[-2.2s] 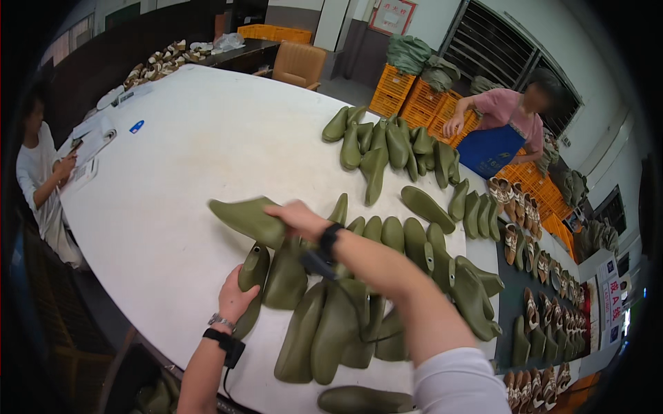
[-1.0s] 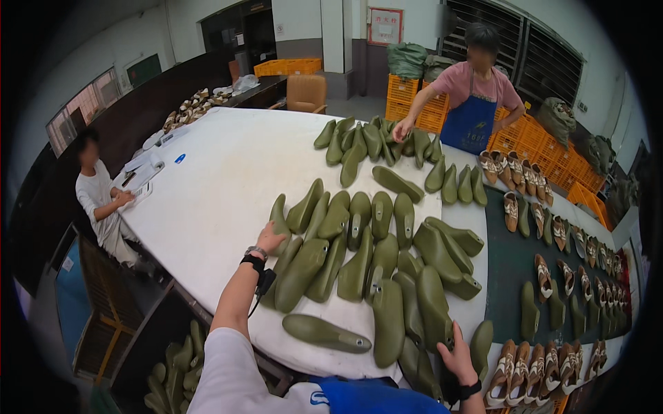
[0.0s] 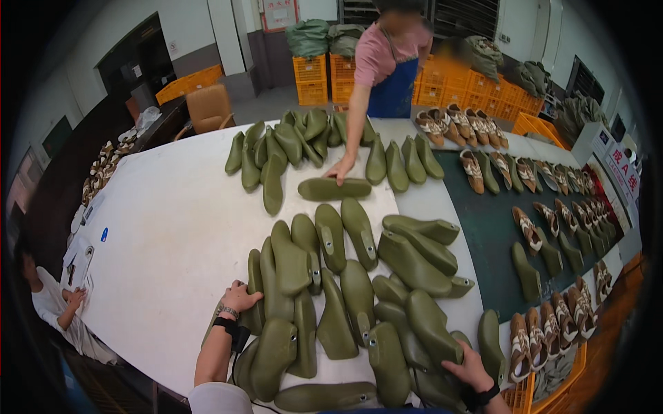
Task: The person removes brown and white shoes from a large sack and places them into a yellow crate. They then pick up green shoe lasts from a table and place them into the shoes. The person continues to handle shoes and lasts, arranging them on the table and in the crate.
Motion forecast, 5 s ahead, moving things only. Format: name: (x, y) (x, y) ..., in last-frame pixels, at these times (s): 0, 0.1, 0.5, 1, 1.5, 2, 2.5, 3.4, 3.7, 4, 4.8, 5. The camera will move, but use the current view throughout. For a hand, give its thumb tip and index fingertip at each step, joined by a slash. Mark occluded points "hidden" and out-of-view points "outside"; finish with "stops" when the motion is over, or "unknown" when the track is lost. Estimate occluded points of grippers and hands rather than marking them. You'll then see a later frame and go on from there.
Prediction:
green shoe last: (247, 367) (247, 367) (247, 367) (248, 392) (254, 393) (276, 379) stops
green shoe last: (255, 285) (261, 293) (226, 325) (223, 339) stops
green shoe last: (325, 396) (325, 396) (325, 396) (314, 395) (365, 399) (336, 347) stops
green shoe last: (491, 347) (491, 347) (491, 347) (491, 347) (491, 347) (491, 347) (491, 347) (491, 347) (487, 339) (492, 336) (496, 271) (496, 271)
left hand: (262, 296)/(248, 288) (269, 305)/(253, 295) (239, 345)/(219, 319) (252, 384)/(242, 373) (254, 389)/(265, 383) (232, 352)/(204, 323) (242, 351)/(244, 344) (470, 379)/(467, 358) (467, 379)/(465, 357) (455, 388)/(447, 375) (464, 383)/(463, 375) (503, 371)/(504, 355)
right hand: (443, 364)/(456, 341) (444, 362)/(456, 339) (463, 369)/(477, 343) (349, 400)/(342, 384) (382, 392)/(380, 388) (436, 362)/(431, 349) (454, 395)/(475, 370) (523, 390)/(522, 378) (475, 381)/(471, 364) (503, 339)/(501, 337) (547, 293)/(542, 284) (597, 324)/(594, 319)

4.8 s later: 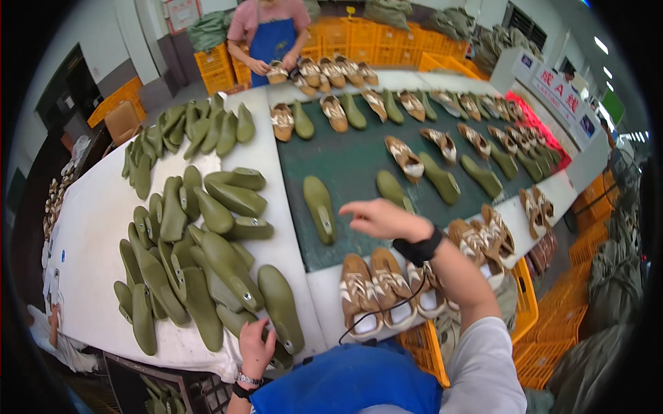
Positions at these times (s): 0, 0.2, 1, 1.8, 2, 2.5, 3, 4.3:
green shoe last: (230, 269) (230, 269) (230, 269) (230, 269) (230, 269) (230, 269) (230, 269) (254, 333)
green shoe last: (319, 209) (319, 209) (319, 209) (327, 199) (343, 203) (364, 205) stops
green shoe last: (280, 307) (280, 307) (280, 307) (280, 307) (280, 307) (280, 307) (280, 307) (345, 282)
brown and white shoe: (392, 288) (392, 288) (372, 221) (380, 166) stops
brown and white shoe: (359, 296) (359, 296) (325, 293) (327, 285) (311, 242) (301, 171) (321, 170) (321, 170)
left hand: (275, 332)/(270, 321) (330, 326)/(324, 305) (318, 318)/(307, 296) (332, 334)/(327, 329) (323, 300)/(315, 293) (308, 201)/(296, 183) (329, 286)/(330, 265) (273, 343)/(248, 332)
right hand: (356, 226)/(347, 215) (459, 276)/(448, 266) (388, 240)/(378, 227) (331, 224)/(324, 208) (347, 226)/(338, 207) (393, 260)/(379, 239) (416, 341)/(408, 328) (349, 318)/(348, 307)

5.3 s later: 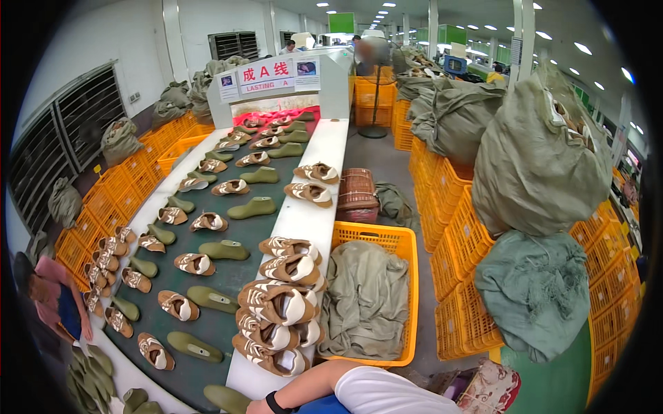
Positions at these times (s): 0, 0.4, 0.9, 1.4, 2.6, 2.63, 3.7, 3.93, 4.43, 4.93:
green shoe last: (228, 398) (231, 413) outside stops
brown and white shoe: (278, 302) (278, 302) (278, 302) (275, 297) (242, 382) (243, 383) (213, 372) (224, 396) (208, 403) outside
left hand: outside outside outside/(243, 412) outside/(257, 410) outside outside outside outside outside outside
right hand: outside outside (273, 351)/(263, 344) (299, 318)/(292, 306) (259, 401)/(248, 388) (257, 401)/(246, 388) (213, 354)/(213, 370) (221, 364)/(221, 380) (216, 384)/(216, 402) outside

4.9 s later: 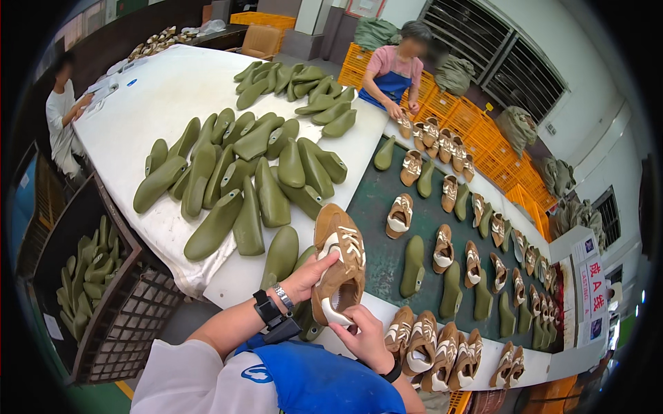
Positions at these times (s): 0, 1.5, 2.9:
green shoe last: (314, 319) (348, 263) (359, 235)
brown and white shoe: (338, 264) (362, 312) (387, 288)
left hand: (335, 251)/(347, 250) (343, 284)/(350, 260) (304, 299)/(306, 284)
right hand: (331, 325)/(342, 316) (338, 343)/(345, 339) (389, 312)/(390, 308)

